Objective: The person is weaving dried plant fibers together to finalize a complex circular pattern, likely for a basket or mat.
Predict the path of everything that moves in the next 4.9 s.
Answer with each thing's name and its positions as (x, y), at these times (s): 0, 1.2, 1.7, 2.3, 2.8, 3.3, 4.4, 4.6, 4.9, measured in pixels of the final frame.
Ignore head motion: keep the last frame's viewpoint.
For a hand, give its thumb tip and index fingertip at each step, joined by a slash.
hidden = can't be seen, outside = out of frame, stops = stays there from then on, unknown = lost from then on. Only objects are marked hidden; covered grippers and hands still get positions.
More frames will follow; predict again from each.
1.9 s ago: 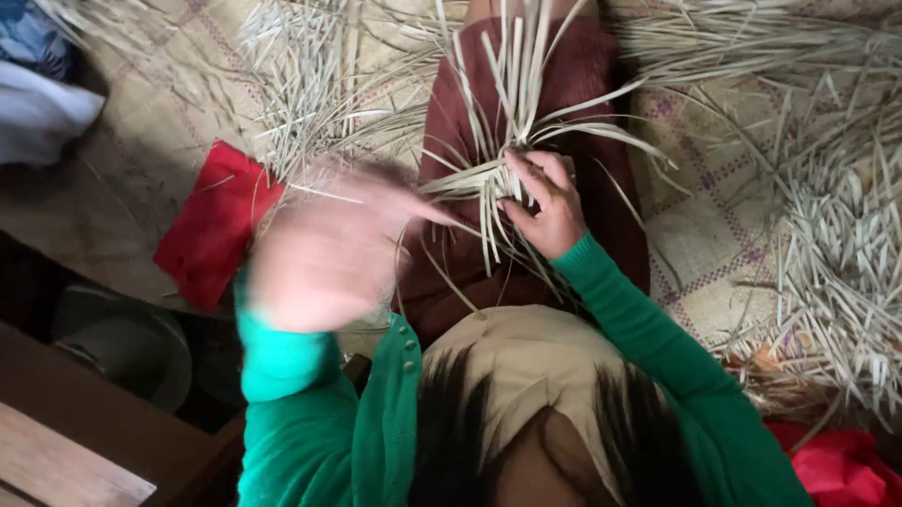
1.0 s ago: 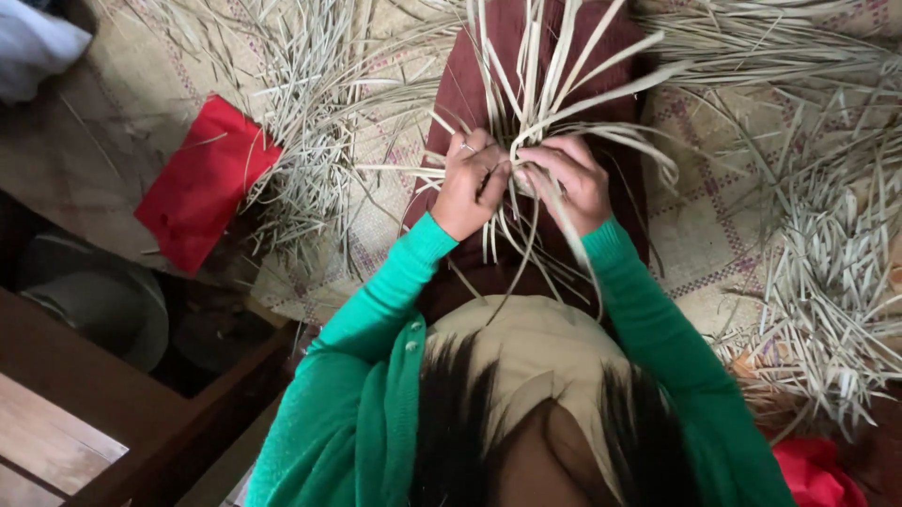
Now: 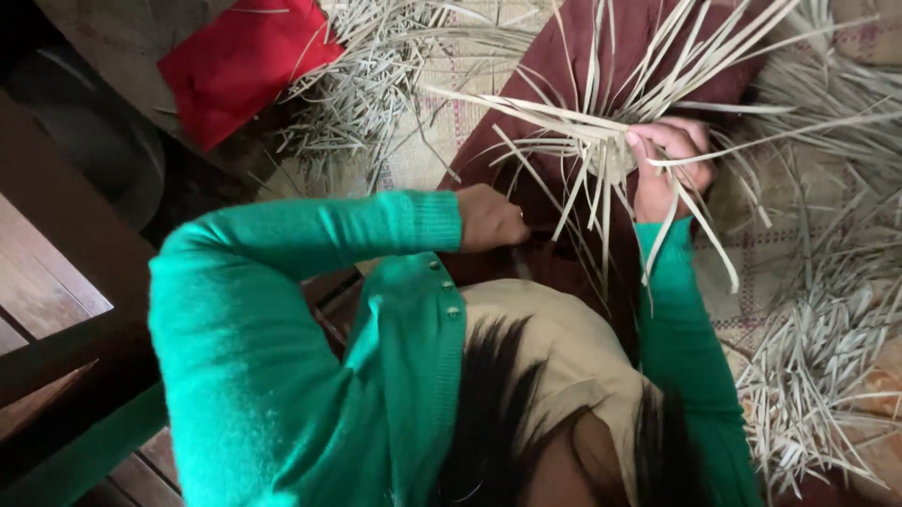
partly woven straw basket: (612, 145) (625, 122) (617, 132) (614, 127) (631, 122) (612, 128) (619, 154) stops
left hand: (516, 232)/(506, 236) (636, 120)/(646, 81) (611, 123)/(626, 98) (423, 172)/(436, 156) (539, 243)/(534, 246) (611, 130)/(603, 106) (613, 158)/(605, 154) (616, 154)/(614, 160) (611, 143)/(611, 151)
right hand: (626, 130)/(633, 129) (625, 133)/(630, 114) (659, 146)/(659, 155) (627, 115)/(628, 109) (639, 106)/(640, 98) (616, 133)/(605, 126) (626, 146)/(636, 140) (621, 155)/(641, 139) (616, 161)/(614, 157)

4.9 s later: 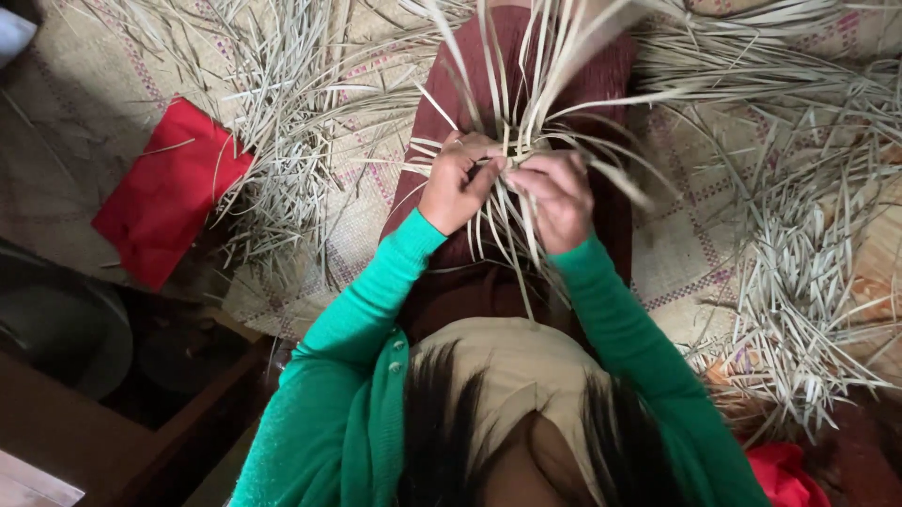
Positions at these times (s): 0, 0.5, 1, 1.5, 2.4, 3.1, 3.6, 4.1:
partly woven straw basket: (513, 163) (514, 163) (519, 165) (521, 159) (531, 160) (529, 164) (533, 162) (523, 164)
left hand: (502, 160)/(505, 166) (513, 164)/(505, 167) (515, 161)/(511, 167) (511, 161)/(515, 166) (531, 165)/(525, 164) (532, 168)/(529, 162) (541, 179)/(542, 169) (525, 148)/(520, 158)
right hand: (509, 176)/(506, 173) (517, 183)/(510, 177) (527, 160)/(533, 148) (527, 171)/(526, 171) (539, 158)/(551, 148) (538, 171)/(545, 162) (540, 167)/(546, 159) (528, 170)/(528, 168)

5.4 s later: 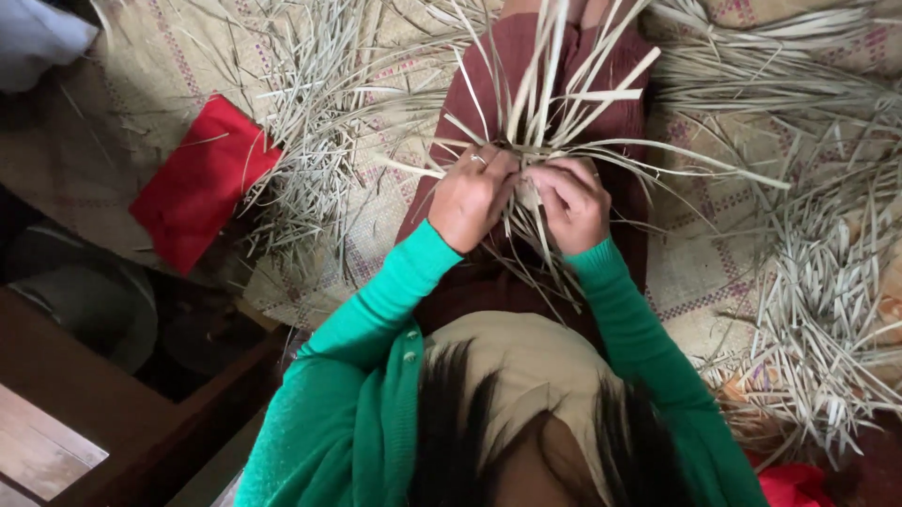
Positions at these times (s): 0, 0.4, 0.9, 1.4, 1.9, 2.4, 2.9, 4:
left hand: (519, 179)/(516, 170) (517, 171)/(519, 167) (529, 179)/(523, 174) (509, 177)/(510, 172) (520, 177)/(520, 177) (517, 180)/(515, 183) (518, 181)/(519, 175) (535, 172)/(533, 183)
right hand: (542, 178)/(528, 174) (554, 169)/(549, 135) (552, 178)/(530, 156) (540, 177)/(547, 160) (524, 178)/(524, 168) (521, 192)/(520, 195) (534, 187)/(530, 180) (518, 203)/(538, 194)

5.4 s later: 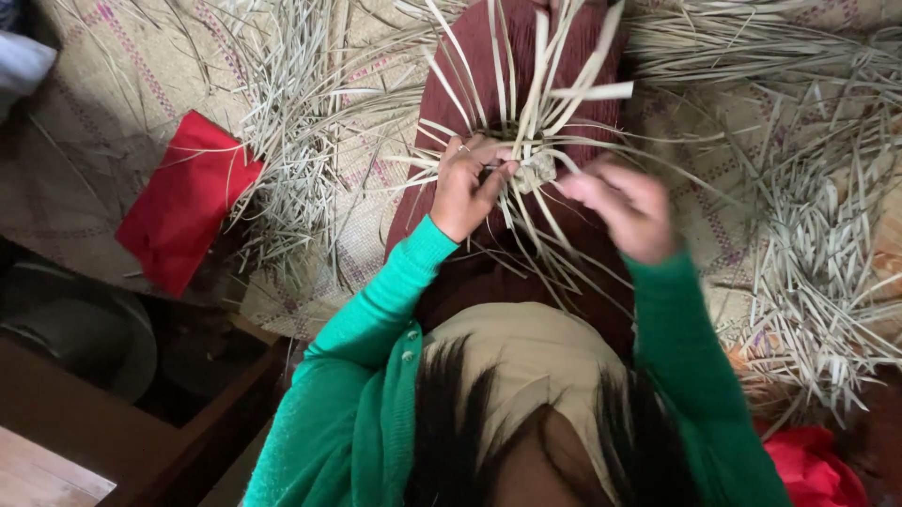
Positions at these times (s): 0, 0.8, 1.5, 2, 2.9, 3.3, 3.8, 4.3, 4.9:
left hand: (520, 165)/(512, 166) (513, 160)/(511, 164) (526, 167)/(516, 168) (525, 173)/(519, 180) (524, 162)/(514, 161) (534, 180)/(526, 172) (538, 164)/(532, 170) (533, 154)/(528, 160) (533, 169)/(526, 170)
right hand: (583, 188)/(574, 197) (527, 177)/(524, 172) (531, 168)/(528, 164) (529, 171)/(530, 158) (543, 182)/(535, 184) (544, 149)/(536, 156) (582, 149)/(570, 134) (550, 171)/(558, 181) (613, 159)/(598, 151)

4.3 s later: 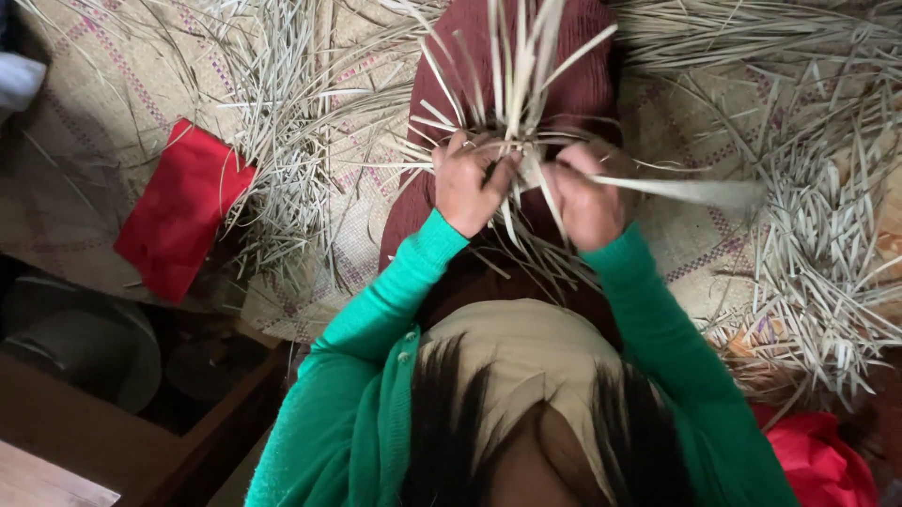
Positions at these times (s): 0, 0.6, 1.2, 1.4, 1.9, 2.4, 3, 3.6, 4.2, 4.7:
partly woven straw basket: (516, 156) (509, 154) (504, 153) (496, 157) (481, 164) (484, 153) (498, 150) (477, 139) (468, 157) (465, 159)
left hand: (519, 152)/(514, 159) (520, 167)/(512, 169) (508, 148)/(509, 123) (493, 124)/(494, 143) (482, 104)/(491, 105) (394, 261)/(433, 254) (480, 157)/(469, 156) (460, 158)/(455, 159) (461, 172)/(464, 175) (468, 178)/(472, 174)
right hand: (537, 168)/(546, 178) (598, 155)/(583, 148) (515, 169)/(518, 161) (506, 167)/(499, 161) (502, 177)/(488, 173) (508, 165)/(504, 148) (523, 163)/(520, 154) (507, 146)/(511, 138) (506, 165)/(497, 162) (467, 171)/(476, 169)

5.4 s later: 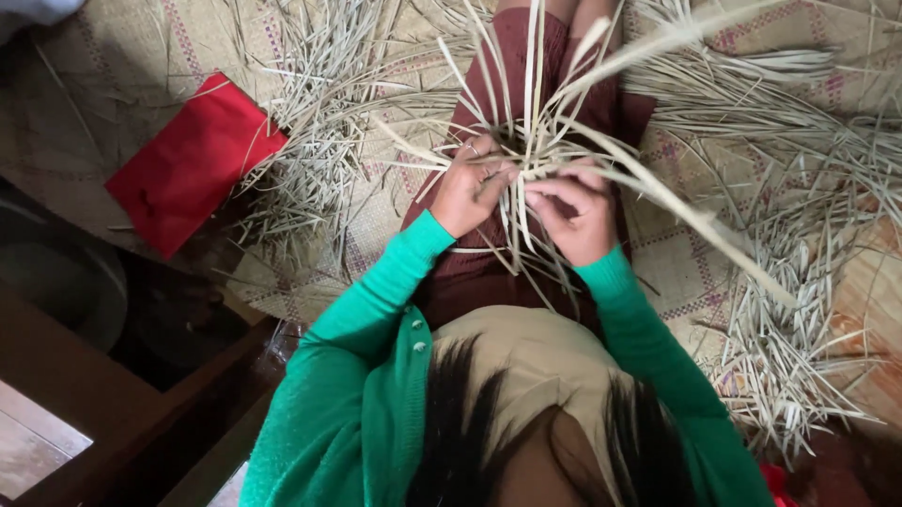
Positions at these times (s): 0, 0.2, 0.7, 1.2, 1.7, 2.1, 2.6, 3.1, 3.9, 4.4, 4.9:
left hand: (512, 174)/(514, 179) (516, 173)/(519, 181) (524, 188)/(517, 190) (513, 179)/(516, 185) (519, 172)/(518, 176) (527, 184)/(525, 189) (523, 187)/(524, 189) (519, 179)/(520, 188) (532, 185)/(525, 182) (527, 175)/(521, 184) (525, 177)/(522, 169)
right hand: (525, 200)/(526, 188) (518, 198)/(531, 196) (558, 166)/(545, 151) (537, 185)/(532, 182) (527, 205)/(538, 195) (541, 189)/(542, 188) (541, 183)/(533, 179) (523, 198)/(526, 197) (561, 183)/(547, 172) (541, 189)/(540, 186) (563, 178)/(547, 173)

